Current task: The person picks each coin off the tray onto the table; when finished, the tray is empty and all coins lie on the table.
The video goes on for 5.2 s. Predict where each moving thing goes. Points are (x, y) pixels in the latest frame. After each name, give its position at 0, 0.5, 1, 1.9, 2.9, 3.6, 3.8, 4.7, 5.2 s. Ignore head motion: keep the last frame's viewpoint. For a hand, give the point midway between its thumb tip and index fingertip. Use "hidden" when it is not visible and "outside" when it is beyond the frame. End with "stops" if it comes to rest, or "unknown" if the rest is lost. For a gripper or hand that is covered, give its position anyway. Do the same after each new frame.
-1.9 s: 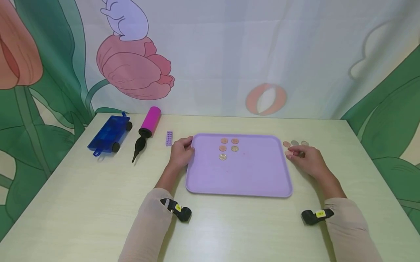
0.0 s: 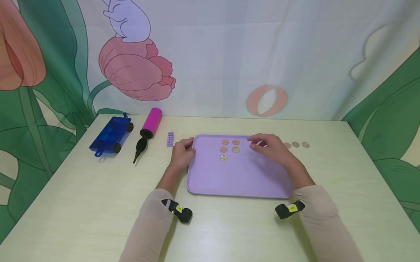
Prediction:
gold coin: (236, 150) (236, 150) (234, 150) (235, 151) (238, 152) (245, 151) (249, 150) (291, 147) (301, 155)
right hand: (247, 143) (235, 147) (234, 148) (233, 149) (233, 152) (240, 150) (243, 150) (282, 147) (293, 152)

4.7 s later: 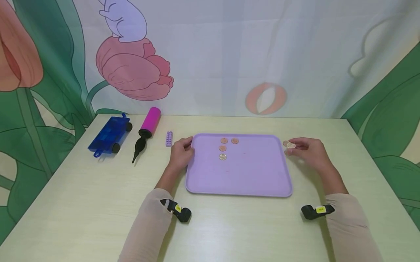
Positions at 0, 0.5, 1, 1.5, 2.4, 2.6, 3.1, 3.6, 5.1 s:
gold coin: (290, 146) (300, 153) (299, 152) stops
right hand: (282, 145) (292, 150) (291, 150) (291, 149) (291, 149) (291, 149) (291, 149) (290, 148) (233, 140)

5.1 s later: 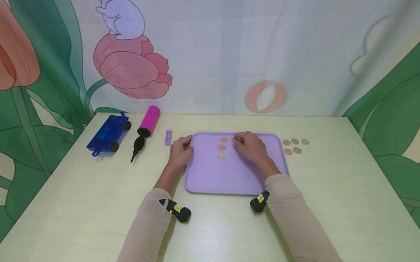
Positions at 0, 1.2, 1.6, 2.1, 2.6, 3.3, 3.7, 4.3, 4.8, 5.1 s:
copper coin: (234, 140) (235, 144) (236, 143) (238, 145) (239, 145) (239, 145) (239, 145) (243, 142) (269, 137) (294, 142)
right hand: (233, 139) (234, 144) (234, 144) (234, 144) (235, 145) (235, 145) (235, 145) (240, 141) (265, 137) (287, 140)

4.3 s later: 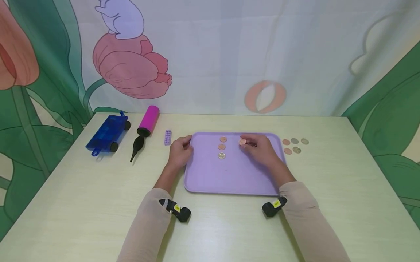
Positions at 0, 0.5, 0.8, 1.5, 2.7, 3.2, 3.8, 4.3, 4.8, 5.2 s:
copper coin: (242, 142) (269, 137) (294, 142) (307, 150) hidden (306, 149) stops
right hand: (240, 140) (264, 137) (287, 139) (298, 147) (284, 134) (246, 140) (223, 153) stops

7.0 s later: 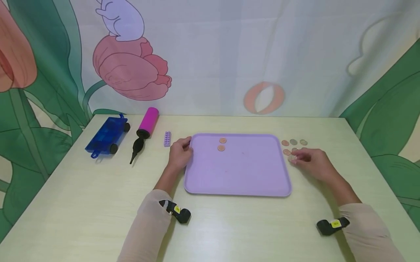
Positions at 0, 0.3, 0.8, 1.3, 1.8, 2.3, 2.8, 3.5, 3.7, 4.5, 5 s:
right hand: (285, 155) (283, 159) (283, 159) (283, 158) (276, 154) (259, 151) (228, 154) (219, 145) stops

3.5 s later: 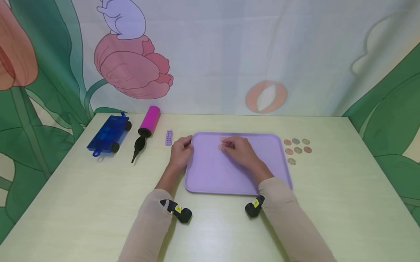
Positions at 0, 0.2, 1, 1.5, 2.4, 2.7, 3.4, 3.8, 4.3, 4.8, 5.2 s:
copper coin: (222, 147) (222, 147) (222, 148) (221, 148) (233, 151) (253, 151) (303, 159) (303, 160) (302, 161) (302, 162) hidden
right hand: (221, 144) (221, 145) (221, 146) (221, 147) (230, 150) (248, 150) (295, 155) (295, 158) (294, 159) (286, 151) (255, 143)

